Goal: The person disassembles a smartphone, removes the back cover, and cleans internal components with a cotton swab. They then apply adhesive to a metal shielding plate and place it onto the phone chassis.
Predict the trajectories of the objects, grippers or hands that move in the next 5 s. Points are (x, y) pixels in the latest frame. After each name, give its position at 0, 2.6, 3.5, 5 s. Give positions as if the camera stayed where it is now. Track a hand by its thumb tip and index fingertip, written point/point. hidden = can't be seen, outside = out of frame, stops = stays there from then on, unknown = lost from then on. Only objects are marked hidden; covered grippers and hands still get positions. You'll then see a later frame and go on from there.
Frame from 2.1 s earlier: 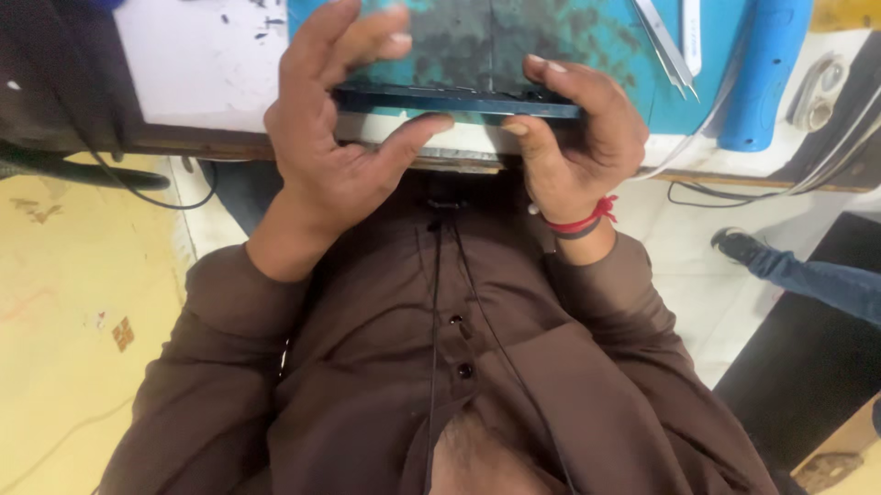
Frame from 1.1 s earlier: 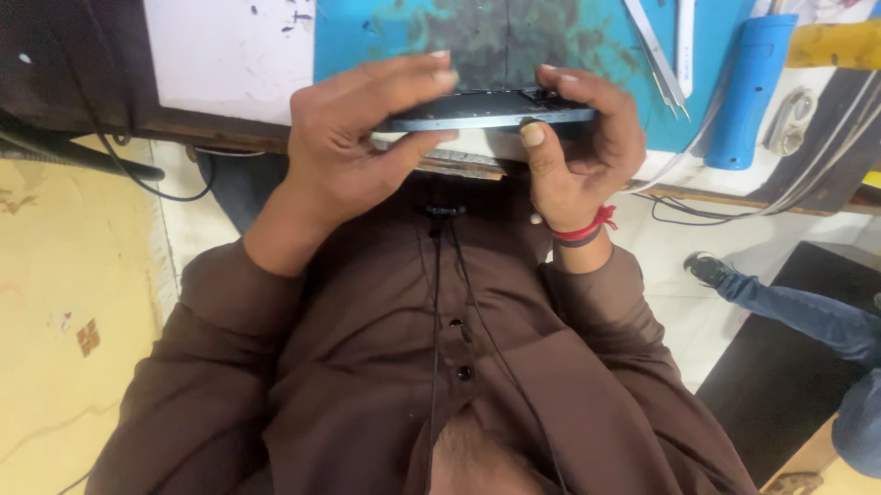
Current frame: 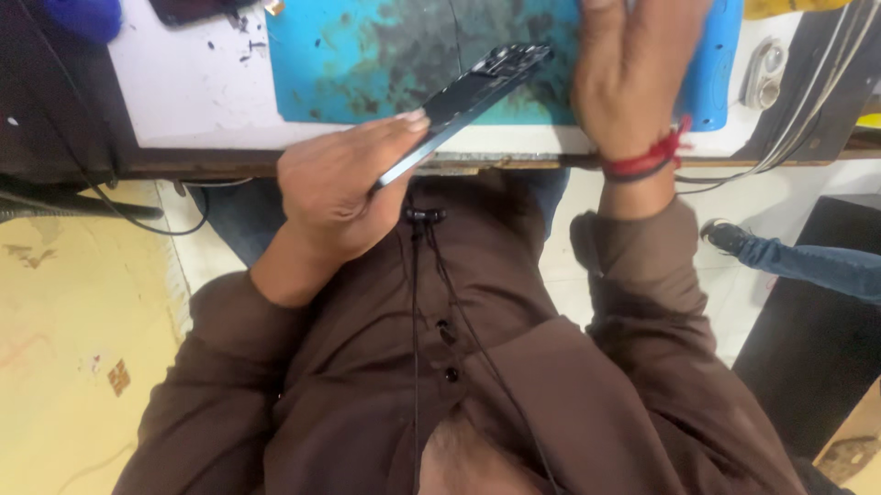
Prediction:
opened smartphone chassis: (461, 110) (413, 47) (498, 107) (451, 37)
left hand: (413, 145)/(418, 119) (382, 103)/(373, 66) (519, 199)/(503, 115) (434, 102)/(454, 87)

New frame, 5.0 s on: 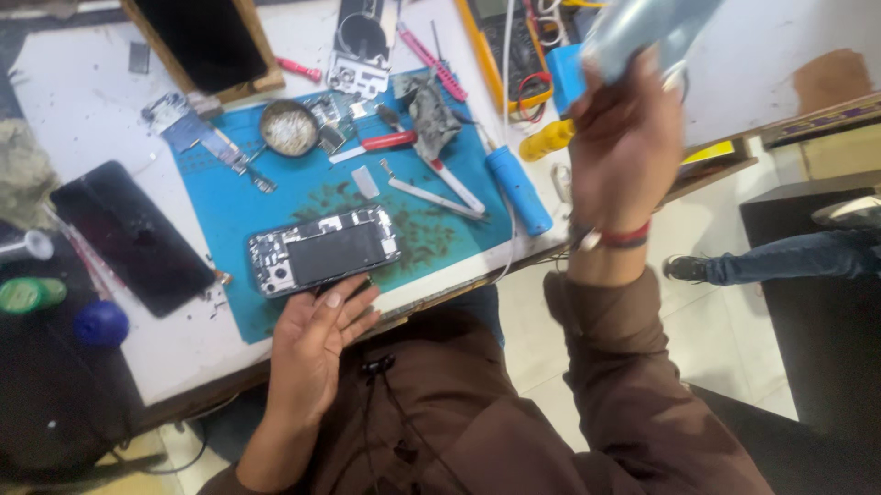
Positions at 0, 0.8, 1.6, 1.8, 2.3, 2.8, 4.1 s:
opened smartphone chassis: (325, 252) (299, 261) stops
dark blue phone back cover: (652, 30) (364, 285) (395, 281) (397, 273) (394, 271) (379, 290) (209, 295)
clear plastic sleeve: (650, 36) (333, 294) (370, 296) (367, 293) (368, 288) (346, 309) (453, 173)
left hand: (327, 298)/(342, 278) (304, 307)/(291, 285) (327, 319)/(314, 307) (294, 326)/(278, 325) (306, 324)/(304, 315) (253, 329)/(273, 323) (133, 364)/(138, 368)
right hand: (646, 66)/(627, 50) (451, 254)/(462, 259) (468, 242)/(463, 235) (475, 235)/(467, 225) (470, 242)/(462, 226) (450, 248)/(440, 237) (523, 161)/(524, 145)

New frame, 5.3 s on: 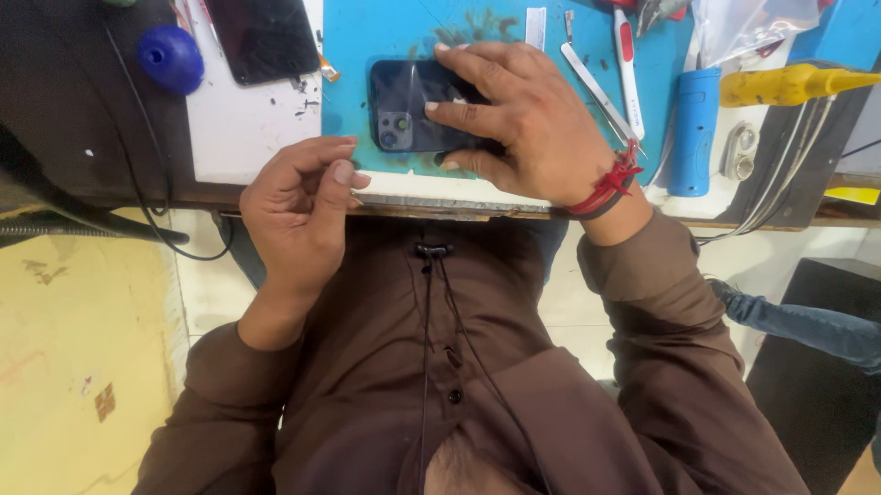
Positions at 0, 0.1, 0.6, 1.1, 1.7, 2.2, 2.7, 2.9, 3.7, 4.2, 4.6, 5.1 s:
opened smartphone chassis: (443, 113) (443, 113) (445, 104) (418, 139) (436, 161) (435, 170) (437, 174) (439, 177) (444, 123) (449, 132) (445, 124) (445, 124)
dark blue phone back cover: (443, 107) (444, 107) (448, 97) (439, 139) (458, 161) (460, 171) (464, 175) (468, 178) (609, 113) (598, 140) (544, 134) (476, 153)
small blue protective film: hidden hidden hidden hidden hidden hidden hidden hidden (653, 43) (636, 85) (557, 125) (467, 171)
left hand: (343, 165)/(345, 150) (346, 164)/(349, 151) (364, 170)/(346, 126) (461, 202)/(385, 68) (472, 244)/(411, 90) (465, 257)/(420, 85) (464, 264)/(425, 87) (463, 270)/(429, 92) (423, 177)/(343, 50) (411, 176)/(356, 94) (443, 180)/(415, 118) (452, 167)/(443, 172)
right hand: (447, 166)/(434, 106) (446, 169)/(432, 111) (454, 161)/(447, 99) (463, 226)/(461, 155) (471, 259)/(469, 171) (473, 270)/(477, 181) (475, 276)/(477, 187) (481, 280)/(481, 191) (697, 127)/(590, 78) (660, 172)/(582, 97) (559, 207)/(546, 120) (485, 225)/(496, 150)

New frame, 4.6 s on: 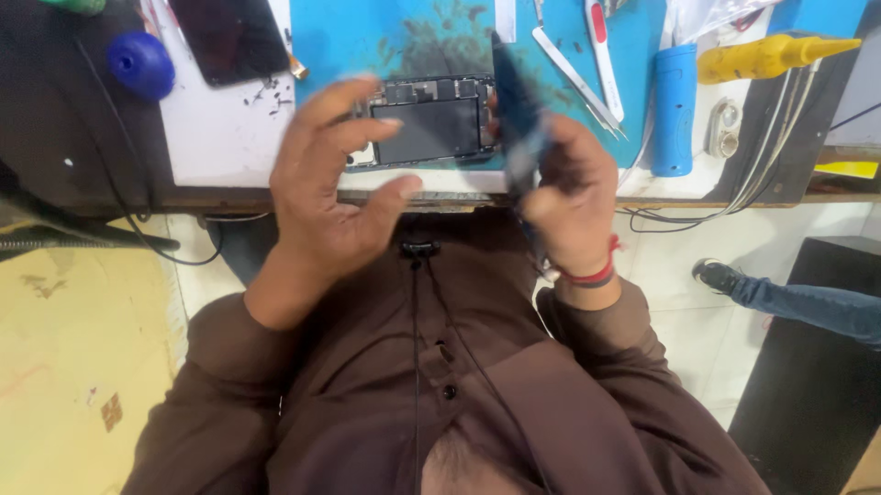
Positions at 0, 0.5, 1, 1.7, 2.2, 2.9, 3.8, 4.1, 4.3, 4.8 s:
opened smartphone chassis: (420, 124) (420, 124) (420, 124) (420, 124) (400, 140) (382, 168) (396, 184) (401, 190) (395, 175) (353, 151)
dark blue phone back cover: (519, 124) (453, 147) (603, 122) (566, 141) (558, 141) (638, 123) (651, 104) (580, 131) (515, 141) (424, 164)
small blue protective film: (530, 115) (444, 164) (351, 119) (177, 44) stops
left hand: (421, 175)/(389, 113) (426, 161)/(417, 166) (309, 105)/(307, 111) (376, 174)/(308, 63) (386, 192)/(329, 72) (253, 105)/(414, 55) (419, 442)/(579, 215) (359, 179)/(451, 83) (324, 169)/(427, 88) (320, 179)/(392, 77)
right hand: (536, 197)/(522, 111) (465, 219)/(474, 143) (662, 153)/(573, 81) (609, 187)/(549, 99) (560, 218)/(559, 114) (645, 189)/(640, 94) (659, 171)/(637, 82) (563, 220)/(597, 121) (502, 231)/(527, 145) (417, 241)/(452, 154)

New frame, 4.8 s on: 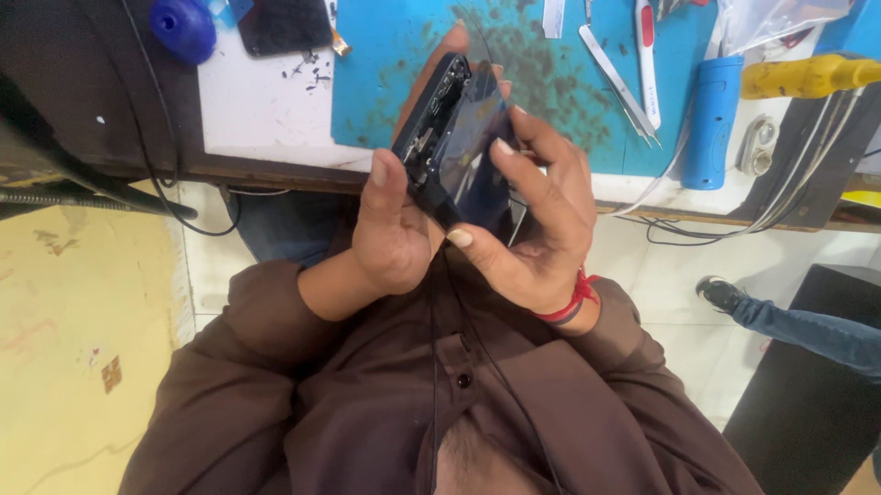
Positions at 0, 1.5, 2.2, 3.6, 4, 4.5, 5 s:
opened smartphone chassis: (429, 131) (498, 140) (451, 156) (456, 138) (462, 149) (482, 175) (470, 163)
dark blue phone back cover: (471, 154) (509, 150) (455, 169) (456, 155) (461, 167) (475, 188) (464, 177)
left hand: (375, 158)/(450, 62) (479, 175)/(473, 125) (425, 128)/(428, 108) (400, 150)/(393, 130) (388, 142)/(393, 125) (413, 161)/(416, 132) (370, 136)/(385, 123)
right hand: (452, 231)/(501, 147) (518, 185)/(492, 160) (495, 199)/(499, 172) (508, 171)/(527, 165) (507, 188)/(523, 166) (520, 213)/(550, 176) (530, 223)/(542, 199)

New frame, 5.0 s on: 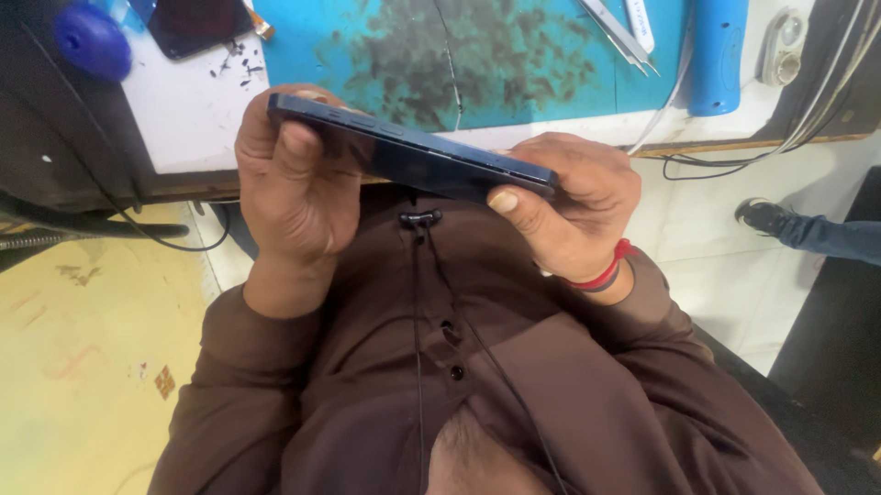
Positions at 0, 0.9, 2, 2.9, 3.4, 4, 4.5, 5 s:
opened smartphone chassis: (413, 142) (425, 133) (396, 155) (387, 158) (396, 154) (372, 140) (403, 141) (410, 111)
dark blue phone back cover: (410, 158) (427, 130) (403, 154) (400, 153) (410, 147) (533, 49) hidden hidden
left hand: (295, 132)/(311, 114) (315, 92)/(358, 61) (414, 243)/(357, 62) (416, 244)/(362, 84) (416, 233)/(359, 84) (398, 228)/(335, 58) (429, 202)/(356, 69) (424, 171)/(358, 28)
right hand: (495, 197)/(506, 166) (531, 94)/(499, 113) (508, 127)/(476, 94) (460, 232)/(483, 120) (468, 225)/(500, 135) (549, 124)/(565, 47) unknown

